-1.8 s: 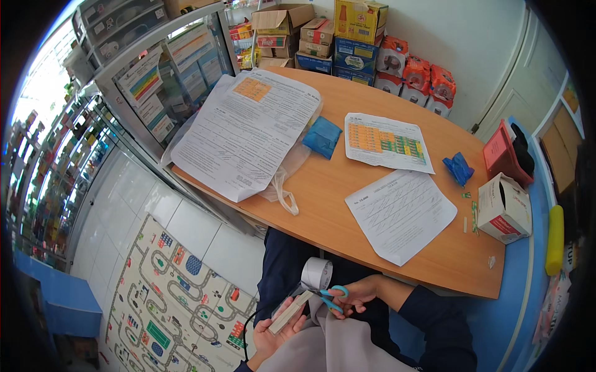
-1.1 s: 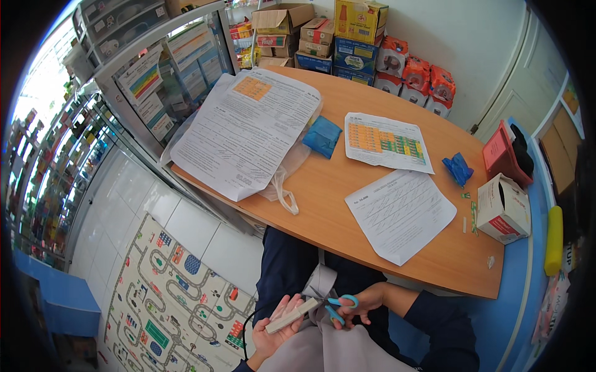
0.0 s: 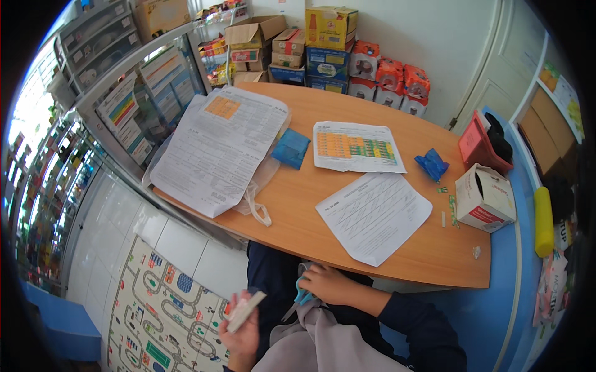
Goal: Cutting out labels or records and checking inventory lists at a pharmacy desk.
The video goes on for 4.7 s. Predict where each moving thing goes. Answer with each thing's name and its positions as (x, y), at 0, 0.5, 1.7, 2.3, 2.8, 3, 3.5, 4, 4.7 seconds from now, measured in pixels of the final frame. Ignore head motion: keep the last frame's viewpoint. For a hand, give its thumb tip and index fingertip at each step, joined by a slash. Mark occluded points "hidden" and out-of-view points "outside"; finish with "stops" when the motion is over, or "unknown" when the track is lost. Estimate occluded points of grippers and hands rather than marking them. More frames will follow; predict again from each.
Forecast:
blue-handled scissors: (299, 299) (356, 229) (447, 120) (439, 221) (442, 210) stops
roll of clear tape: (305, 274) (346, 227) (448, 150) stops
taped strip of labels: (245, 312) (215, 301) (278, 272) (267, 284) (283, 282) (314, 284) (329, 284) (360, 275) (427, 220)
left hand: (222, 321)/(234, 294) (198, 316)/(204, 287) (242, 289)/(260, 258) (235, 292)/(252, 256) (243, 288)/(271, 248) (279, 284)/(308, 251) (296, 284)/(329, 260) (323, 279)/(363, 267) (335, 189)/(343, 173)
right hand: (312, 290)/(305, 286) (361, 240)/(357, 219) (449, 129)/(458, 123) (440, 238)/(453, 236) (403, 231)/(411, 205) (347, 291)/(349, 272) (358, 280)/(361, 272) (399, 255)/(400, 255) (450, 199)/(451, 200)

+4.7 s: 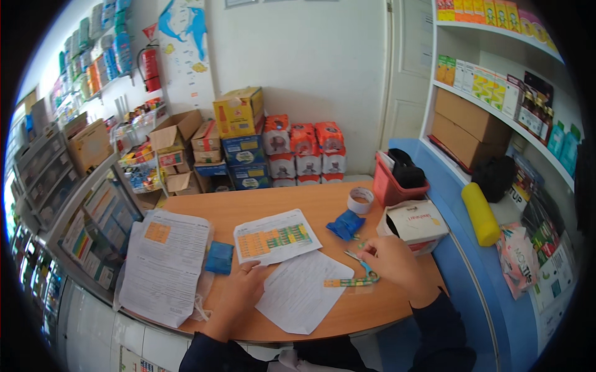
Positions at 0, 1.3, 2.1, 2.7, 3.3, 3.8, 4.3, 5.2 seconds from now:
taped strip of labels: (347, 282) (343, 287) (333, 287) (334, 284) (343, 280) (349, 280) (346, 285) (363, 246)
white printed form: (303, 290) (303, 290) (303, 290) (303, 290) (303, 290) (303, 290) (303, 290) (284, 296)
right hand: (361, 257)/(365, 256) (366, 285)/(367, 286) (330, 290)/(332, 287) (333, 288)/(334, 286) (339, 283)/(341, 283) (339, 291)/(338, 289) (341, 288)/(338, 286) (358, 245)/(363, 228)

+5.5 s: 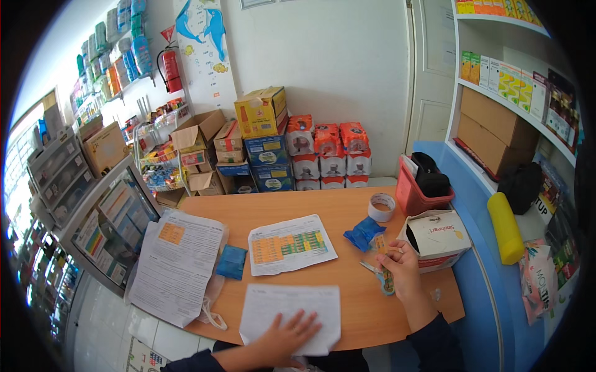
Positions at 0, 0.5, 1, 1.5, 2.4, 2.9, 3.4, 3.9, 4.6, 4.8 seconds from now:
taped strip of labels: (383, 257) (387, 251) (388, 249) (384, 248) (350, 282) (309, 302) (317, 305) (300, 305) (263, 320) (267, 317)
white printed form: (291, 318) (262, 182) (295, 268) (267, 205) (275, 225) stops
sheet with orange and green labels: (290, 246) (290, 246) (290, 246) (290, 246) (296, 317) stops
left hand: (302, 354)/(317, 327) (253, 227)/(260, 204) (301, 300)/(310, 283) (278, 226)/(283, 208) (317, 341)/(312, 311) (294, 303)/(292, 303) (291, 305)/(289, 303) (285, 301)/(277, 289) (264, 321)/(265, 312) (266, 321)/(268, 311)
right hand: (379, 256)/(389, 245) (383, 253)/(393, 243) (384, 254)/(395, 245) (380, 253)/(391, 245) (345, 282)/(345, 279) (315, 311)/(316, 300) (344, 309)/(344, 306) (339, 323)/(334, 317) (373, 299)/(375, 291) (391, 285)/(396, 276)

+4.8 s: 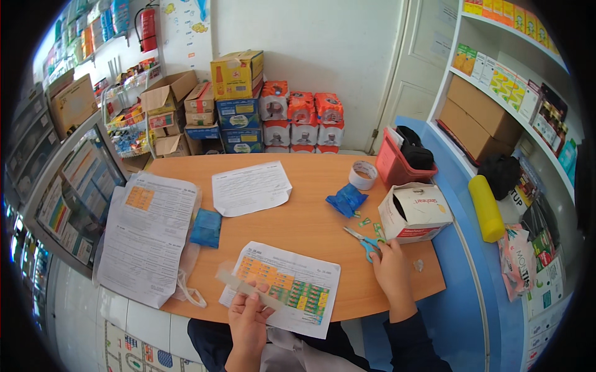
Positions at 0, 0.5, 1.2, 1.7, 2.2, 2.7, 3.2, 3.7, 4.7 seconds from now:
blue-handled scissors: (366, 244) (369, 249) (325, 341) (310, 348) (309, 348) (309, 348) (310, 354) (310, 352) (303, 349)
taped strip of labels: (250, 291) (246, 299) (247, 311) (247, 316) (243, 320) (240, 319) (238, 323) (250, 324) (251, 320)
left hand: (250, 295)/(250, 284) (251, 305)/(245, 290) (255, 321)/(244, 295) (259, 325)/(243, 295) (256, 328)/(238, 296) (252, 328)/(233, 298) (252, 332)/(232, 301) (264, 336)/(243, 302) (256, 323)/(254, 319)
right hand: (374, 255)/(379, 246) (379, 257)/(384, 249) (335, 358)/(329, 356) outside/(316, 358) outside/(318, 358) (313, 370)/(326, 357) outside/(304, 357) outside/(316, 361) (310, 364)/(312, 361)

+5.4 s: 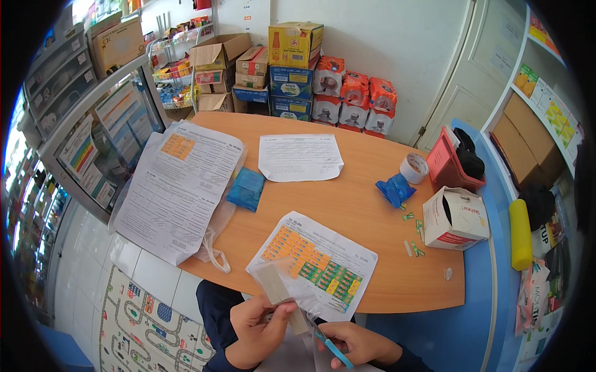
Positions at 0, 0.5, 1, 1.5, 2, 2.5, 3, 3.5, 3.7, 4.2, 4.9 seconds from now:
taped strip of labels: (284, 300) (293, 303) (291, 304) (300, 308) (300, 310) (304, 312) (306, 315) (293, 318) (301, 323) (306, 320) (303, 311)
left hand: (292, 304)/(290, 300) (299, 307)/(296, 304) (300, 308)/(296, 308) (310, 316)/(305, 314) (306, 314)/(305, 313) (310, 316)/(307, 321) (309, 337)/(306, 312) (283, 327)/(294, 298) (295, 304)/(294, 302) (298, 305)/(295, 297) (305, 307)/(296, 294)
right hand: (329, 370)/(317, 344) (320, 364)/(312, 337) (318, 360)/(309, 338) (321, 361)/(307, 331) (317, 357)/(309, 337) (320, 357)/(314, 341) (317, 354)/(312, 338) (315, 353)/(320, 349) (313, 358)/(318, 347) (321, 362)/(318, 338) (322, 358)/(317, 337)

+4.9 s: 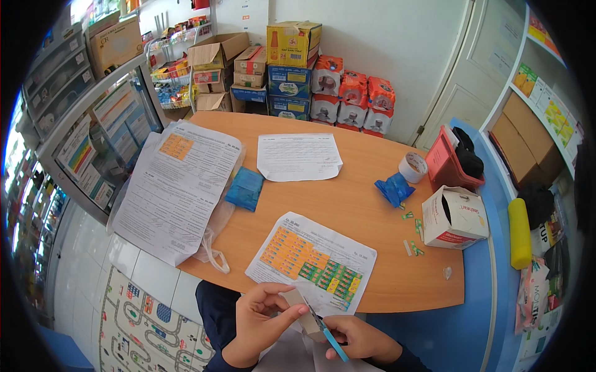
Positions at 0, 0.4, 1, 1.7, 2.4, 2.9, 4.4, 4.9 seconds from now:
blue-handled scissors: (326, 331) (322, 328) (327, 330) (328, 328) (417, 259) stops
taped strip of labels: (303, 312) (301, 314) (307, 316) (308, 320) (292, 309) (297, 305) (300, 311) (288, 308)
left hand: (305, 307)/(295, 294) (299, 307)/(286, 289) (309, 316)/(300, 294) (312, 322)/(299, 284) (297, 306)/(287, 276) (294, 295)/(287, 278) (301, 309)/(294, 298) (278, 296)/(271, 285)
right hand: (322, 358)/(317, 337) (321, 350)/(319, 344) (321, 357)/(313, 333) (320, 349)/(324, 341) (411, 279)/(419, 273) (349, 307)/(358, 295) (311, 318)/(311, 313) (376, 279)/(366, 287)

